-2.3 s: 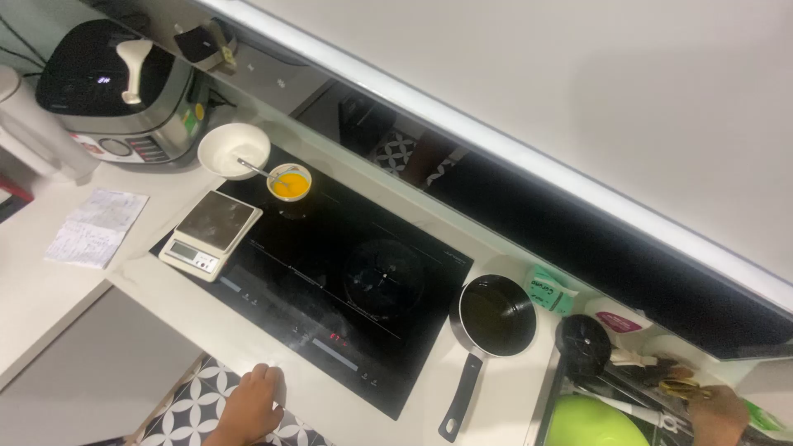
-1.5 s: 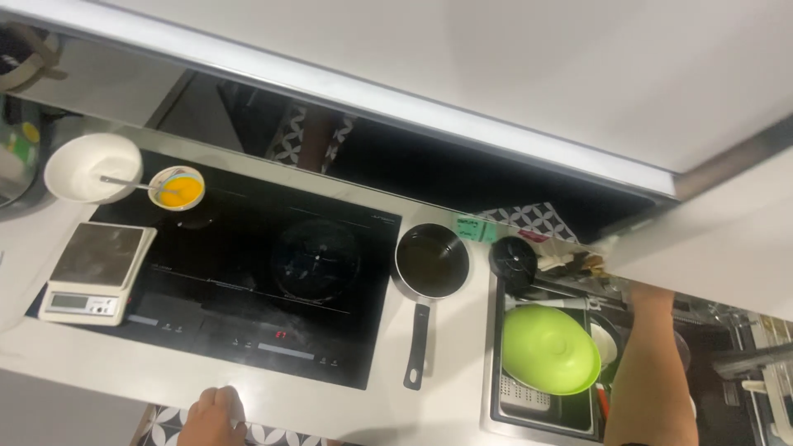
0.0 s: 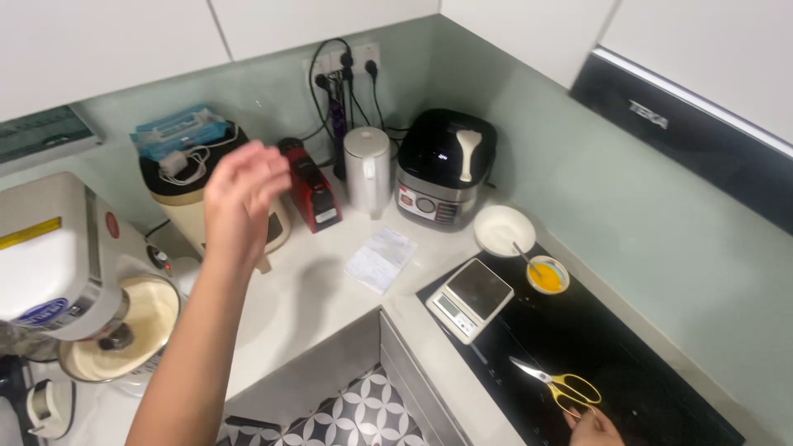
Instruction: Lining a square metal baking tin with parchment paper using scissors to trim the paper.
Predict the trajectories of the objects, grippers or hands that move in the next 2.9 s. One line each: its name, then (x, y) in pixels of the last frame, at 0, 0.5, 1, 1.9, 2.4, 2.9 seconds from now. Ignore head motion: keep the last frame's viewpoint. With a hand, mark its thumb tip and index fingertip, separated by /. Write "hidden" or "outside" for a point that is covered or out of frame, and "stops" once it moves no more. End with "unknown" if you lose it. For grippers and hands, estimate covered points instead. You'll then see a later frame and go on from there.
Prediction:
yellow-handled scissors: (560, 387) hidden hidden (571, 205) (571, 205) hidden
grey cabinet door: (105, 50) (104, 14) (39, 77) hidden hidden hidden
grey cabinet door: (322, 22) (322, 22) (322, 22) hidden hidden outside
left hand: (264, 170)/(260, 151) (182, 56)/(200, 51) (72, 169)/(107, 155) unknown

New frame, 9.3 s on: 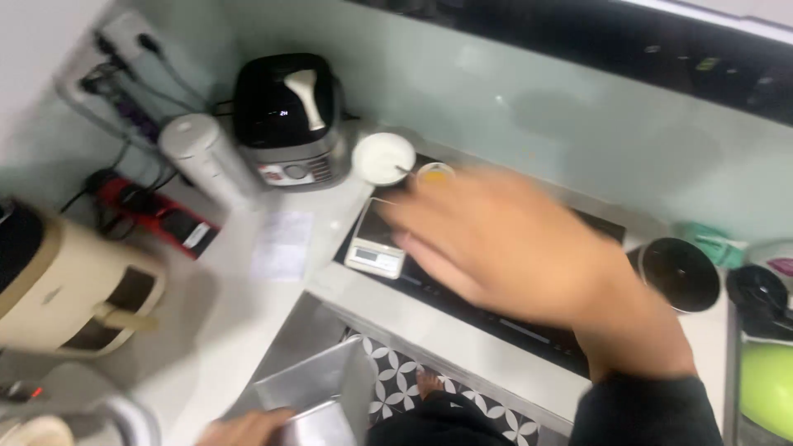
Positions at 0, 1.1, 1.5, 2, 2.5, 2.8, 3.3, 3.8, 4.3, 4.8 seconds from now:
square metal baking tin: (310, 399) (460, 309) (471, 263) (471, 263) (471, 263) (471, 263) (471, 263) (461, 261) (567, 348) (533, 309)
orange and white baking paper box: hidden hidden hidden (560, 388) (566, 407) (550, 420) (449, 355) (385, 268) (482, 241) (526, 224)
grey-fronted wooden drawer: hidden hidden (444, 373) (439, 381) (441, 391) (444, 382) (441, 352) stops
left hand: outside/(279, 441) (485, 342)/(493, 326) (499, 343)/(496, 328) (407, 431)/(413, 422) outside/(411, 442) outside/(422, 431) (462, 376)/(446, 355) (386, 264)/(378, 250) (489, 235)/(493, 234) (532, 220)/(538, 219)
right hand: (404, 247)/(387, 210) (524, 410)/(516, 403) (517, 441)/(498, 417) (544, 409)/(545, 401) (554, 429)/(573, 424) outside (464, 414)/(461, 373) (506, 267)/(518, 257) (626, 356)/(636, 344) (586, 321)/(592, 310)

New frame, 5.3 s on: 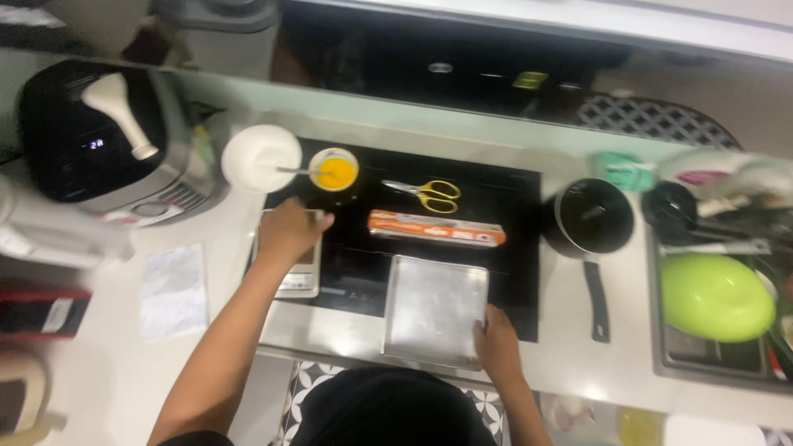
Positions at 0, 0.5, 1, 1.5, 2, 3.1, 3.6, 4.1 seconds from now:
square metal baking tin: (435, 311) (434, 328) stops
orange and white baking paper box: (436, 229) (439, 237) (425, 227) (406, 245) (393, 248) (380, 298) outside outside
white digital kitchen scale: (289, 256) (251, 259) (212, 275) (220, 266) stops
left hand: (333, 223)/(317, 212) (269, 289)/(212, 235) (269, 262)/(246, 241) (390, 281)/(409, 253) (385, 315)/(388, 299) (379, 362)/(375, 331) outside (374, 430)/(372, 420)
right hand: (476, 322)/(482, 310) (487, 267)/(490, 247) (476, 242)/(471, 225) (478, 263)/(474, 252) (479, 262)/(478, 253) (446, 305)/(443, 286) outside outside

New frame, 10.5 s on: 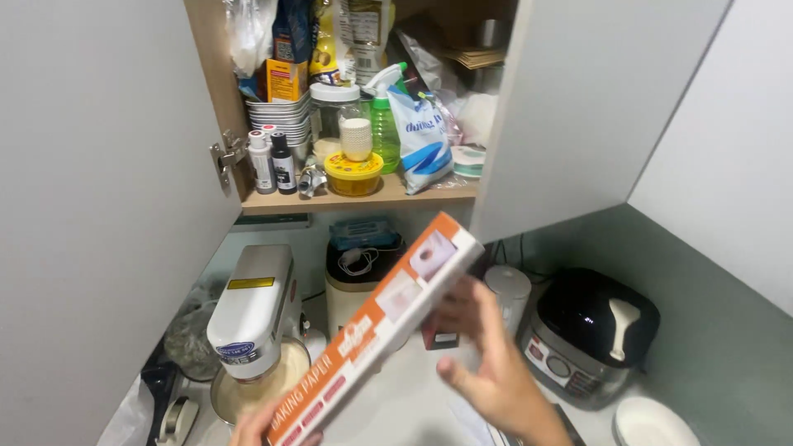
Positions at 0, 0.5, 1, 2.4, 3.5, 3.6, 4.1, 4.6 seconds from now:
orange and white baking paper box: (369, 334) outside outside outside outside outside outside outside
right hand: (438, 343)/(467, 276) outside outside outside outside outside outside outside

